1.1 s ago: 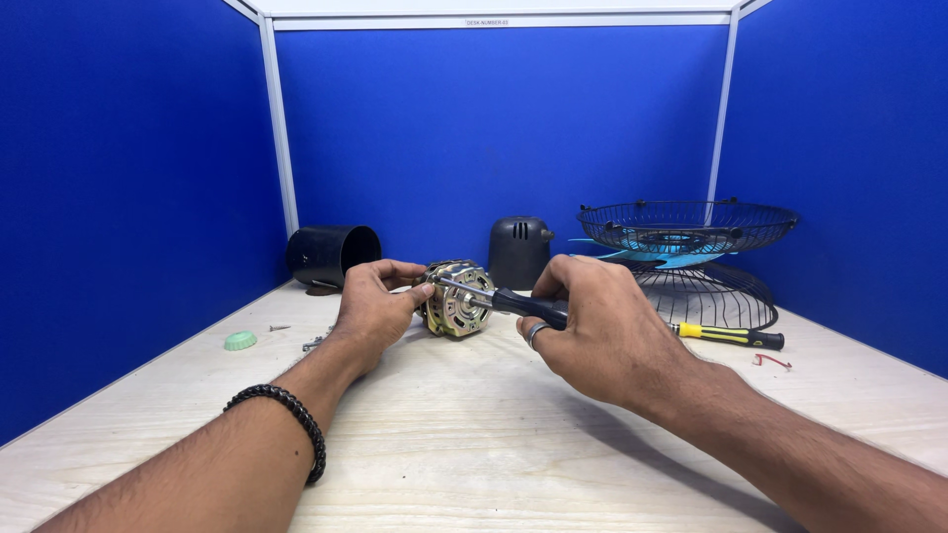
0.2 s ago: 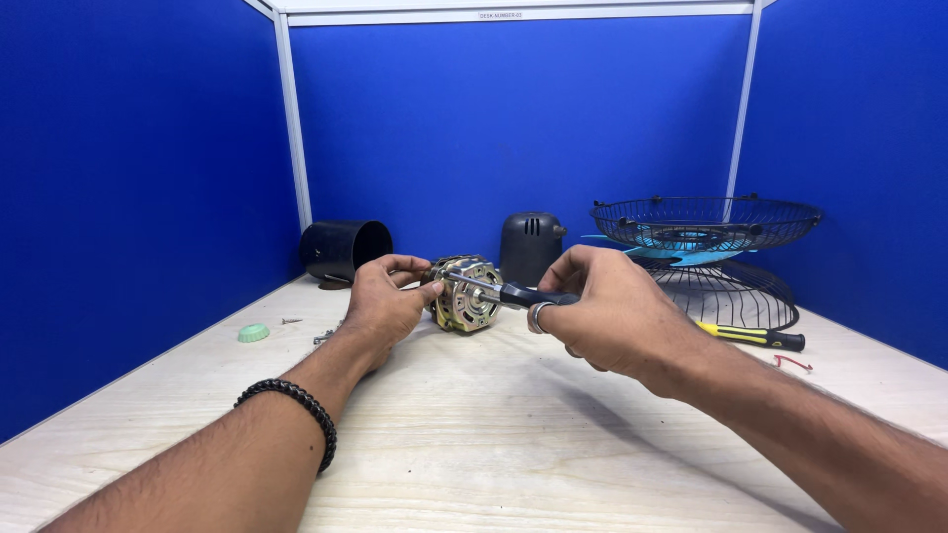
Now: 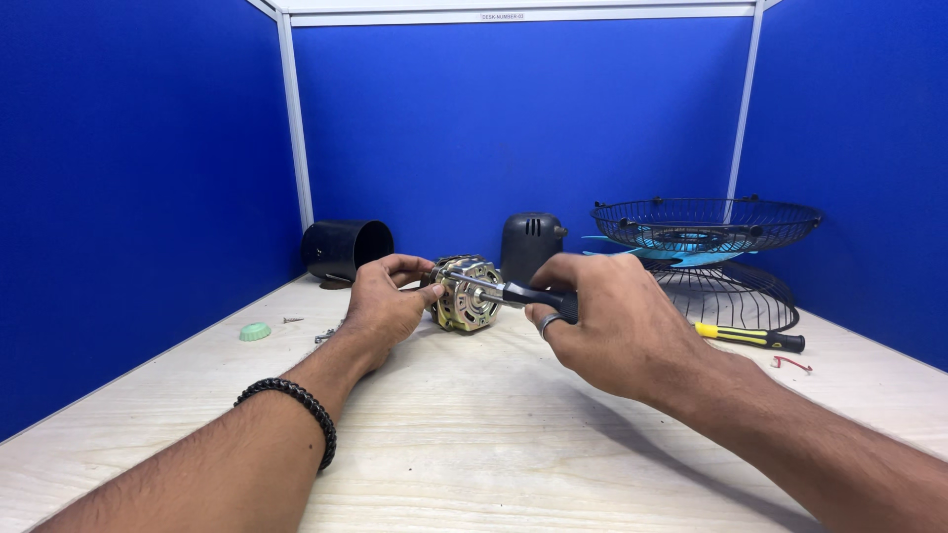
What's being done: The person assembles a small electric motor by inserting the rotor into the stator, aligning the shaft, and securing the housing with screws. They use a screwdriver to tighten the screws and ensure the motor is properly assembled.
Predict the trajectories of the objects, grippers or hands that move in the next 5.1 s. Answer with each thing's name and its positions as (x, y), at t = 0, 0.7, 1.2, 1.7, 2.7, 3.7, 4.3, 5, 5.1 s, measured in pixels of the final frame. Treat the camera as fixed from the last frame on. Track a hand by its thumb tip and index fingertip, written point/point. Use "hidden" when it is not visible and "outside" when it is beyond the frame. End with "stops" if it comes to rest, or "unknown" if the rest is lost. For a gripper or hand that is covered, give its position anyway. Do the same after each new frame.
black-handled screwdriver: (529, 296) (523, 293) (525, 293) (529, 296) (595, 310) (579, 322) stops
left hand: (437, 291)/(433, 275) (438, 290)/(435, 274) (437, 291)/(435, 275) (435, 289)/(431, 275) (381, 324)/(382, 312) (346, 337)/(356, 323) (350, 330)/(369, 311) (395, 306)/(410, 288) (410, 296)/(417, 278)
right hand: (538, 315)/(544, 298) (538, 299)/(535, 298) (543, 288)/(537, 300) (556, 295)/(552, 307) (606, 332)/(609, 313) (593, 340)/(592, 313) (593, 344)/(591, 315) (586, 333)/(591, 306) (573, 320)/(575, 288)

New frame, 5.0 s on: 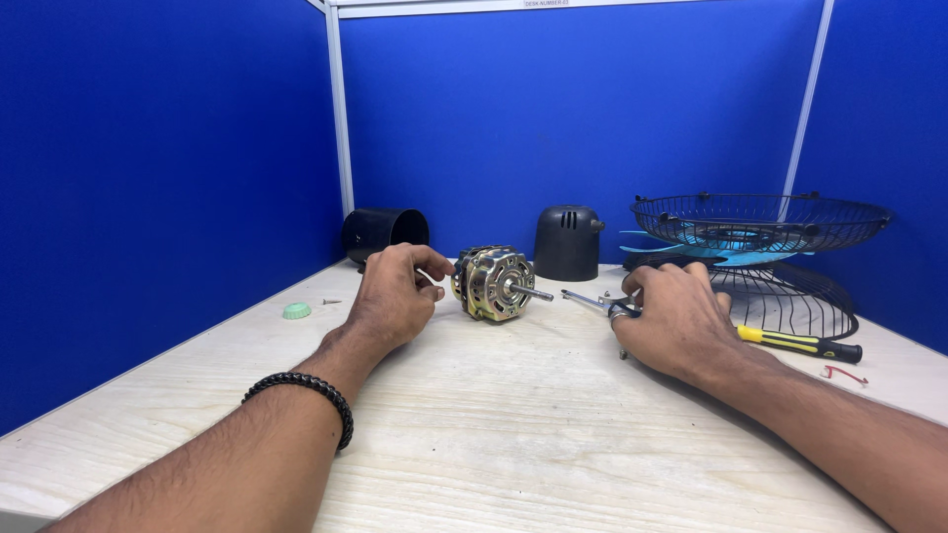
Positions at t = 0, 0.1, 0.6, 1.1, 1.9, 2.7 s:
black-handled screwdriver: (621, 309) (622, 309) (672, 326) stops
small metal screw: hidden (453, 277) (519, 290) (527, 293) (579, 305) (565, 293)
left hand: (436, 289)/(450, 272) (450, 280)/(457, 263) (508, 288)/(500, 273) (522, 307)/(513, 287) (508, 295)/(493, 251) (499, 292)/(471, 248)
right hand: (627, 326)/(634, 299) (614, 312)/(618, 279) (518, 323)/(520, 310) (540, 323)/(536, 308) (577, 305)/(574, 307) (583, 306)/(580, 302)

